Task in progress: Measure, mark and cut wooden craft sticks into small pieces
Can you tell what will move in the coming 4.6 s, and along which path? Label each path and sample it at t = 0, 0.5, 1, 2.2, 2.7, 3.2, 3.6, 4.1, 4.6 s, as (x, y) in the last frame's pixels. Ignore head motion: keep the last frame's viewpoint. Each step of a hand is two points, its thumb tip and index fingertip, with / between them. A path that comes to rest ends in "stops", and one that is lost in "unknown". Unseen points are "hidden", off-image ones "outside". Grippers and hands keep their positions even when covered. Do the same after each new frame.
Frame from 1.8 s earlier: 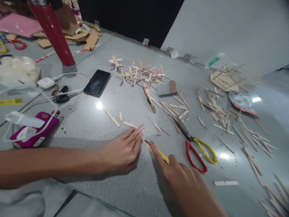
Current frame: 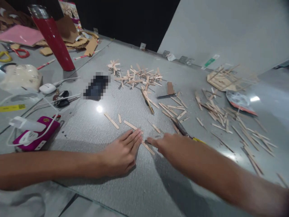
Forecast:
yellow utility knife: (154, 144) (152, 143) hidden (160, 157) (161, 162) (161, 161) (164, 160) (161, 152) (162, 154)

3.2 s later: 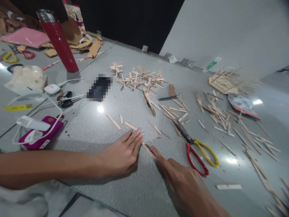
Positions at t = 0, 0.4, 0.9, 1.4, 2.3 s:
yellow utility knife: (163, 163) (165, 162) (163, 155) (164, 156) (165, 159)
right hand: (171, 169)/(151, 149) (176, 177)/(151, 149) (175, 165)/(149, 148) (170, 153)/(152, 151) (177, 169)/(151, 149)

